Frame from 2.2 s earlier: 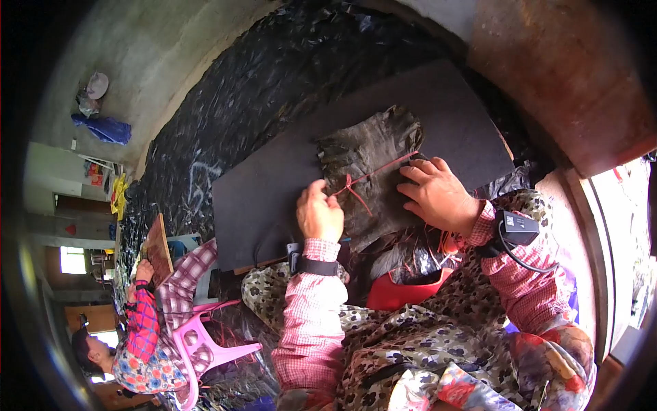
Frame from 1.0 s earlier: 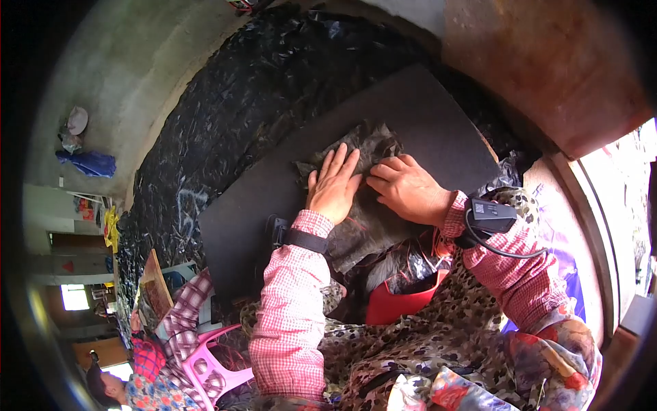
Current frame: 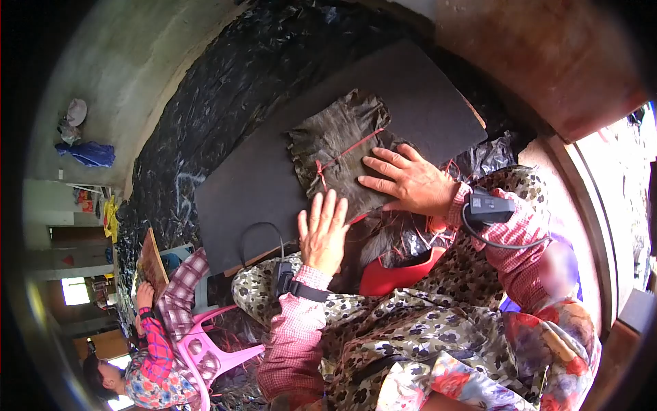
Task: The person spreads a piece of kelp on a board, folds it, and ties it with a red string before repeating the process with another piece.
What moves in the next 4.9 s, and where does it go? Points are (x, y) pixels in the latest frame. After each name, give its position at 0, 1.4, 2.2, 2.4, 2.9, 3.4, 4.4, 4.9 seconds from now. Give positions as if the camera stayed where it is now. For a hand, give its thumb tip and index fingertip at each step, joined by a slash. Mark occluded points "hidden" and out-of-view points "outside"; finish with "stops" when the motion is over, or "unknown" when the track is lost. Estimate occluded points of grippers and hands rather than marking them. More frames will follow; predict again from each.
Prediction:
folded kelp bundle tied with red string: (344, 156) (334, 182) (249, 340) outside outside (361, 359) (356, 352) (356, 352)
left hand: (346, 228)/(343, 199) (308, 343)/(313, 328) (254, 310)/(251, 298) (238, 401)/(228, 392) outside (364, 349)/(356, 341) (344, 339)/(341, 335) (296, 307)/(290, 302)
right hand: (387, 212)/(363, 177) (381, 196)/(372, 204) (360, 285)/(355, 276) (362, 283)/(356, 278) (363, 278)/(362, 271) (378, 259)/(379, 250) (386, 253)/(388, 246) (402, 257)/(403, 252)

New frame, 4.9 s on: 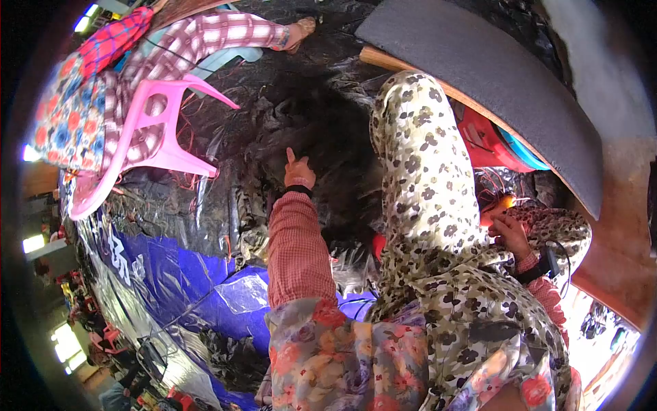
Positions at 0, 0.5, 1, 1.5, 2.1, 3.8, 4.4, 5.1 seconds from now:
long brown-green kelp sheet: hidden (268, 172) (184, 191) (61, 127) hidden hidden (618, 131) (599, 168)
left hand: (309, 168)/(305, 157) (210, 184)/(202, 172) unknown
right hand: (495, 221)/(490, 219) (492, 218)/(487, 216) (491, 206)/(484, 203) (512, 184)/(505, 174) (367, 143)/(348, 139) unknown

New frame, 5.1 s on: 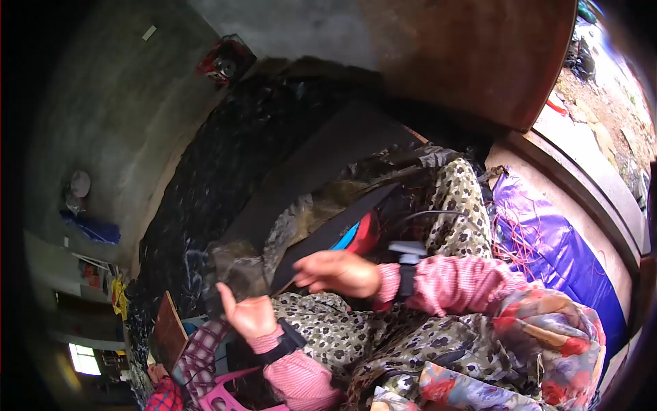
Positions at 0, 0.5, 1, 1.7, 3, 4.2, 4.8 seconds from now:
long brown-green kelp sheet: (334, 195) (278, 235) (315, 207) (291, 230) (313, 204) (305, 221) (300, 217)
left hand: (217, 286)/(225, 266) (175, 297)/(185, 282) (228, 268)/(237, 267) (220, 282)/(222, 291) (272, 220)/(271, 219) (225, 259)/(225, 255) (274, 275)/(269, 269)
right hand: (313, 258)/(300, 263) (399, 74)/(383, 80) (398, 120)/(400, 118) (342, 207)/(337, 202) (336, 225)/(336, 220) (334, 209)/(334, 206) (335, 228)/(330, 223)

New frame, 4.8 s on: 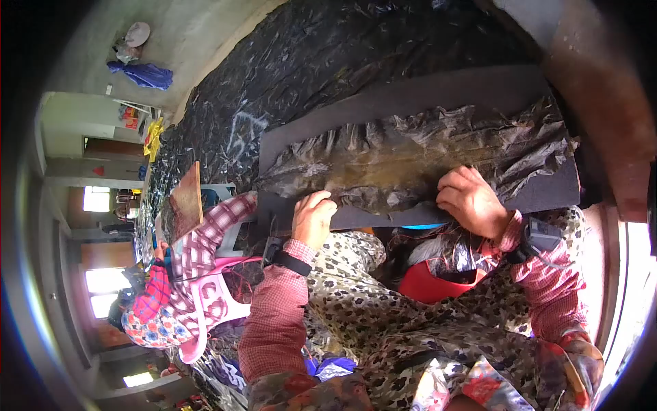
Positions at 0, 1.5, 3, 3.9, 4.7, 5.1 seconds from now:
long brown-green kelp sheet: (406, 164) (395, 172) (372, 170) (396, 171) (404, 167) (419, 166)
left hand: (337, 212)/(333, 202) (288, 179)/(285, 173) (270, 185)/(265, 180) (308, 185)/(300, 174) (308, 174)/(292, 160) (368, 175)/(359, 146)

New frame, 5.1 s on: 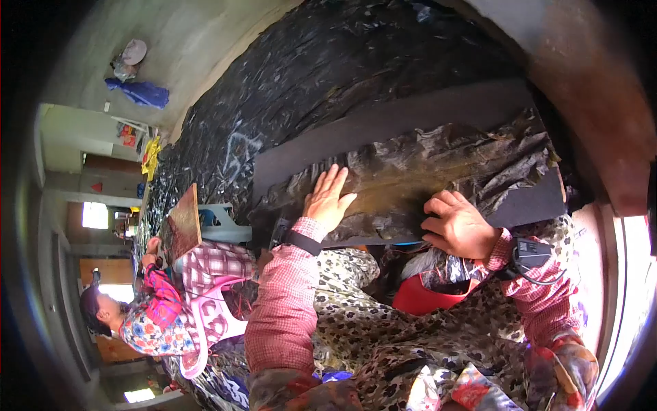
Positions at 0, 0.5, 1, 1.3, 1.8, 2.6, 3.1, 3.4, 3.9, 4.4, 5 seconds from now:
long brown-green kelp sheet: (400, 185) (476, 175) (475, 170) (496, 172) (491, 177) (501, 177) (481, 178) (494, 180) (485, 185) (484, 182) (482, 176)
left hand: (353, 195)/(344, 168) (466, 171)/(472, 155) (468, 114)/(463, 111) (487, 126)/(492, 117) (503, 152)/(510, 134) (499, 217)/(505, 211) (507, 226)/(517, 218) (506, 230)/(517, 224) (507, 239)/(516, 232) (505, 238)/(513, 232) (487, 196)/(490, 188)
right hand: (432, 241)/(431, 230) (500, 201)/(499, 186) (532, 195)/(531, 188) (561, 188)/(562, 181) (566, 200)/(566, 193) (568, 193)/(566, 188) (541, 125)/(538, 128) (543, 112)/(542, 110) (540, 113)/(540, 104) (547, 122)/(542, 124) (537, 131)/(538, 115)

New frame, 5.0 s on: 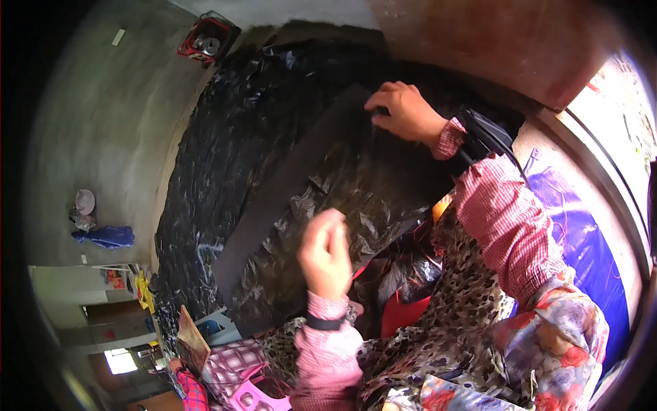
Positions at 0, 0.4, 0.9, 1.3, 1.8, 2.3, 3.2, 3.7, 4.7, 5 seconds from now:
long brown-green kelp sheet: (349, 200) (341, 196) (314, 234) (291, 257) (296, 255) (294, 254) (293, 262) (293, 260) (301, 249) (302, 253)
left hand: (342, 226)/(342, 217) (315, 174)/(310, 176) (171, 287)/(165, 280) (190, 409)/(187, 405) (308, 302)/(293, 289) (305, 302)/(297, 295) (285, 317)/(273, 311) (297, 310)/(277, 302) (326, 299)/(309, 283) (327, 293)/(311, 275)
right hand: (381, 118)/(374, 102) (385, 156)/(374, 145) (379, 158)/(363, 136) (345, 264)/(328, 250) (349, 267)/(335, 255) (347, 269)/(334, 257) (349, 267)/(335, 256) stops

